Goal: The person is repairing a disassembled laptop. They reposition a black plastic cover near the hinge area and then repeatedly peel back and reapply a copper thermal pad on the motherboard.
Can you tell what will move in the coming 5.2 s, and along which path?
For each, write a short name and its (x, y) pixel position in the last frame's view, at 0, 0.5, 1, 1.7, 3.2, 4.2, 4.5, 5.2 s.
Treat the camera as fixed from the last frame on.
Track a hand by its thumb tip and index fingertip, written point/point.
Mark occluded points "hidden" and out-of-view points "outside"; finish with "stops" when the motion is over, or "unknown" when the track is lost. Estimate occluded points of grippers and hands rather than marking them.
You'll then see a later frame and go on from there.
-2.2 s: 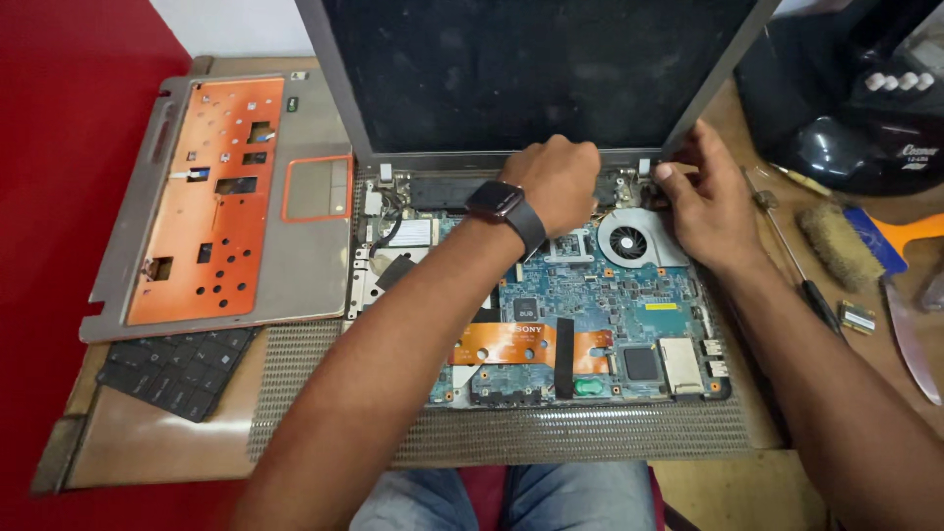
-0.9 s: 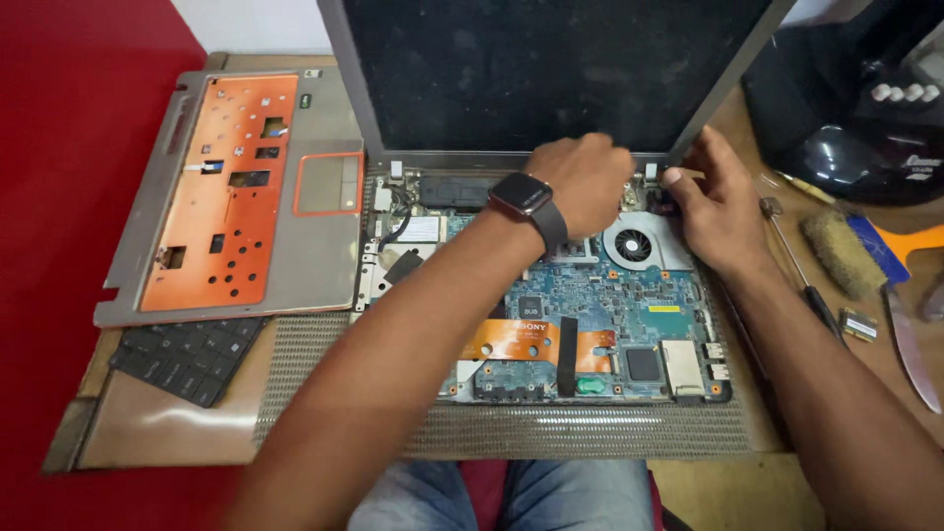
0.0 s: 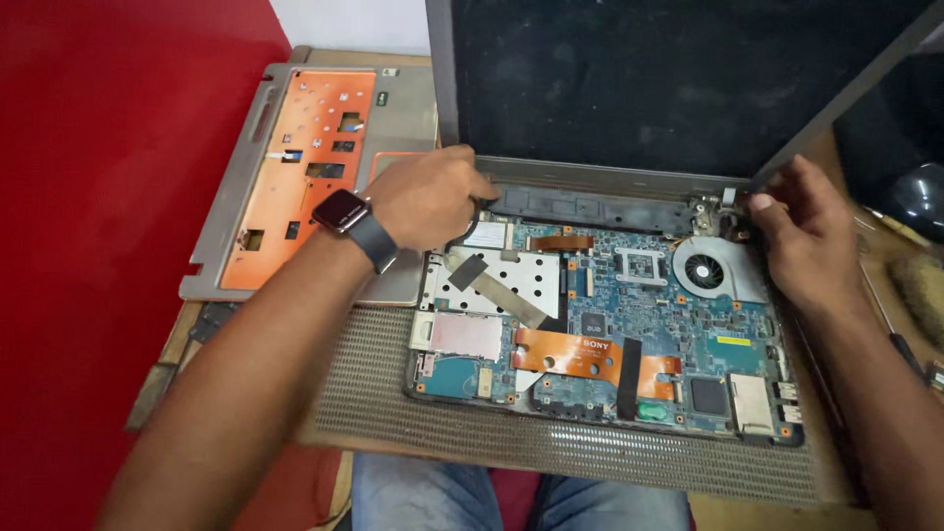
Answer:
long black plastic cover: (587, 211) (589, 209) (590, 209) (589, 209) (566, 200) (571, 202) (562, 204) (569, 200)
left hand: (457, 197)/(494, 211) (462, 194)/(487, 195) (463, 188)/(500, 192) (455, 195)/(463, 214) (445, 227)/(453, 205) (437, 220)/(450, 211) stops
right hand: (757, 200)/(758, 156) (754, 200)/(756, 156) (753, 201)/(762, 147) (755, 201)/(774, 163) (543, 249)/(499, 173) (555, 228)/(520, 177) (546, 221)/(541, 175) (556, 219)/(535, 187)

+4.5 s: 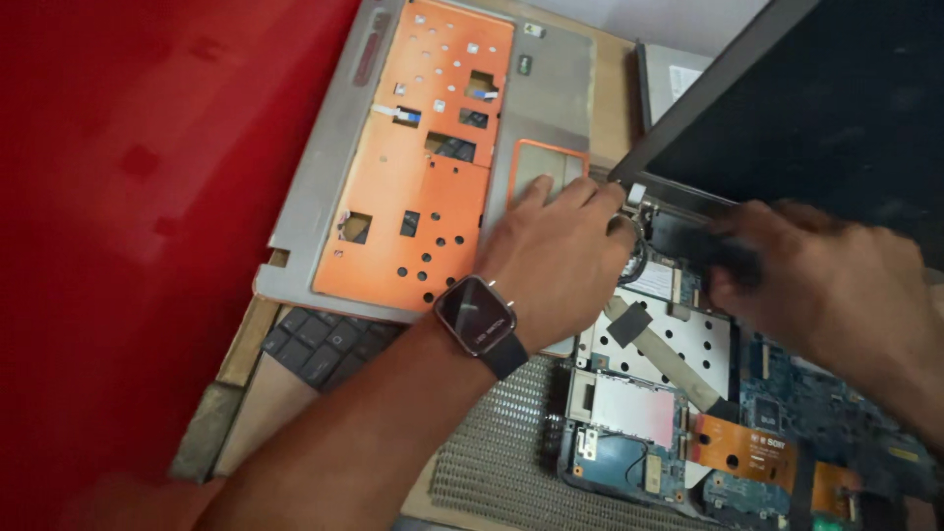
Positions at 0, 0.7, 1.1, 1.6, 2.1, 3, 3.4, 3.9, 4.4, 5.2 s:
right hand: (721, 277)/(722, 218) (735, 278)/(714, 232) (731, 276)/(715, 233) (732, 269)/(716, 232) (734, 271)/(717, 233) (730, 269)/(706, 233) (733, 269)/(699, 244) (717, 298)/(696, 241) (712, 264)/(697, 251) (709, 268)/(664, 236)

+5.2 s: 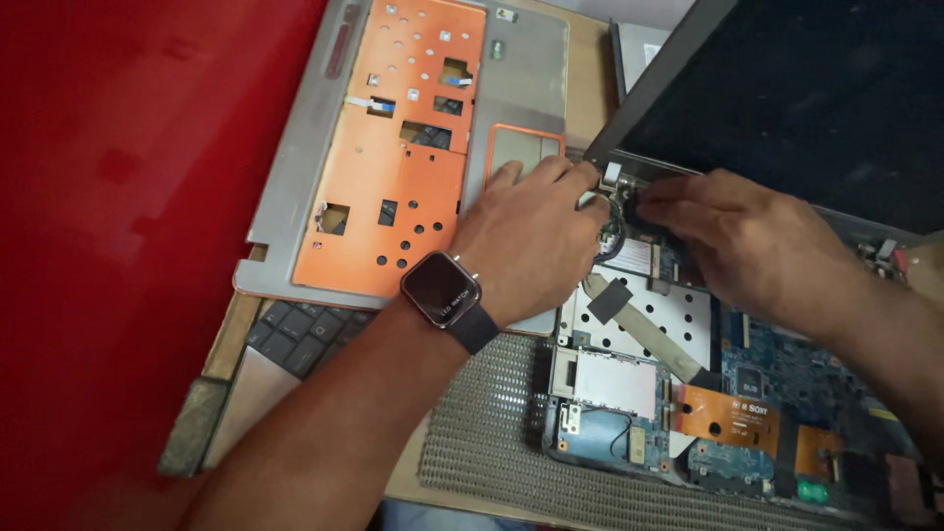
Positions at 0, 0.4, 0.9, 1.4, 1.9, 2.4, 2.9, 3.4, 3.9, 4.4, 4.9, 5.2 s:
long black plastic cover: (735, 232) (733, 233) (730, 234) (730, 235) (711, 224) (711, 224) (718, 230) (717, 230) (724, 233) (726, 232) (722, 231) (733, 232)
left hand: (597, 238)/(595, 215) (599, 244)/(592, 219) (596, 240)/(594, 216) (595, 242)/(597, 214) (643, 256)/(644, 214) (658, 252)/(658, 215) (787, 250)/(798, 246) (812, 250)/(792, 249) (825, 266)/(797, 262) (841, 253)/(837, 259) (849, 251)/(836, 258) (847, 245)/(854, 271)
right hand: (687, 242)/(640, 212) (689, 253)/(644, 205) (698, 257)/(637, 196) (688, 256)/(644, 214) (799, 263)/(726, 214) (919, 277)/(904, 258) (904, 280)/(904, 266) (895, 286)/(891, 276) (902, 295)/(885, 287) (925, 283)/(913, 274) outside/(943, 265) outside

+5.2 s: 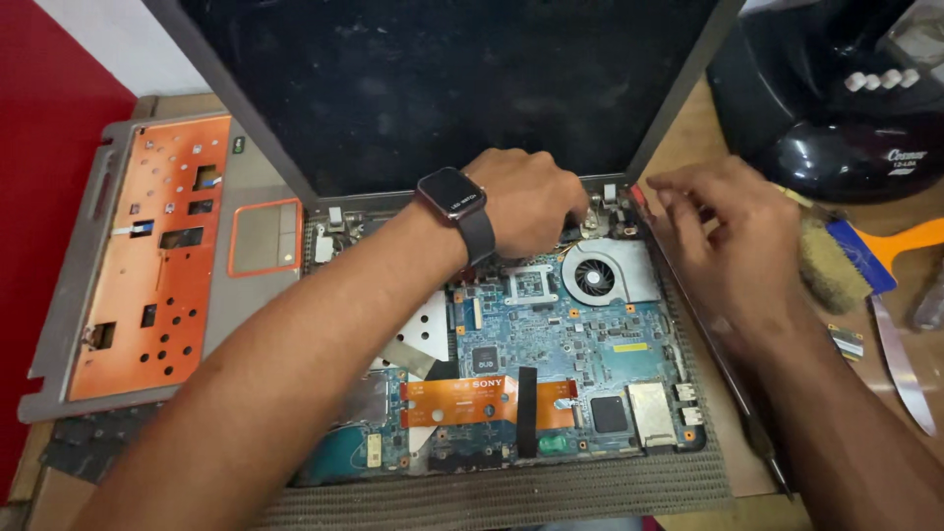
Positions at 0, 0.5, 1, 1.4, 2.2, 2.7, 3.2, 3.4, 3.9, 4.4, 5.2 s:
left hand: (539, 213)/(580, 228) (566, 219)/(565, 230) (563, 226)/(548, 241) (539, 219)/(549, 242) (549, 348)/(541, 334) (418, 439)/(433, 395) (296, 394)/(292, 346) (321, 449)/(321, 419) (361, 429)/(360, 394) (365, 390)/(400, 381) (353, 410)/(398, 391)
right hand: (672, 191)/(650, 185) (876, 125)/(863, 110) outside/(918, 121) (769, 222)/(749, 214) (655, 431)/(632, 376) (571, 441)/(555, 398) (436, 435)/(438, 392) (415, 459)/(396, 416) (414, 445)/(399, 411) stops

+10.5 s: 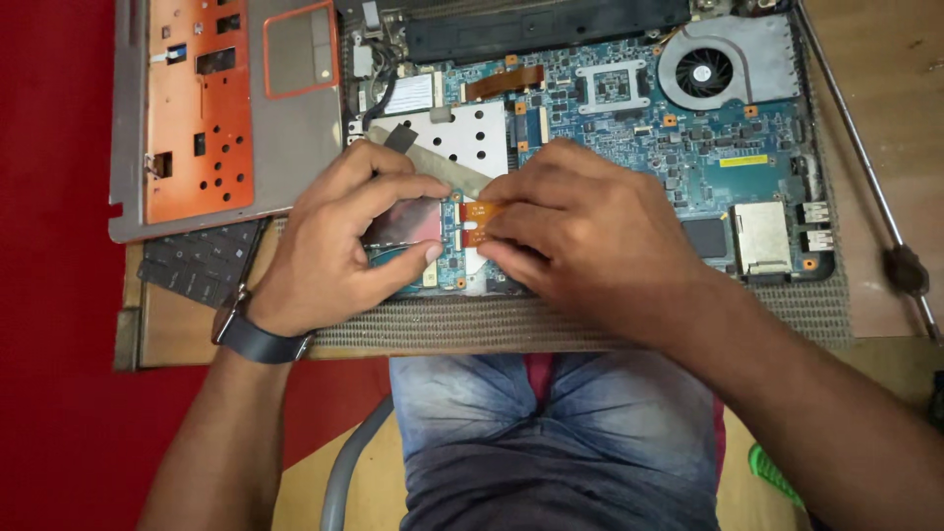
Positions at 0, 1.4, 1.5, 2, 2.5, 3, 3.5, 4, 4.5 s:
copper-orange Sony ribbon strip with black tape: (561, 221) (567, 224) (568, 222) (569, 222) (563, 221) (566, 223) (553, 226) (548, 235) (535, 232)
left hand: (435, 243)/(444, 190) (436, 244)/(443, 190) (435, 244)/(440, 190) (436, 246)/(442, 190) (437, 244)/(440, 191) (436, 231)/(445, 189) (432, 228)/(442, 194) (458, 313)/(467, 248) (570, 398)/(567, 331)
right hand: (474, 234)/(488, 227) (470, 226)/(468, 211) (469, 219)/(473, 211) (475, 207)/(474, 199) (472, 253)/(464, 224) (482, 256)/(466, 215) (683, 123)/(667, 110) (494, 199)/(479, 223) (452, 190)/(440, 212)

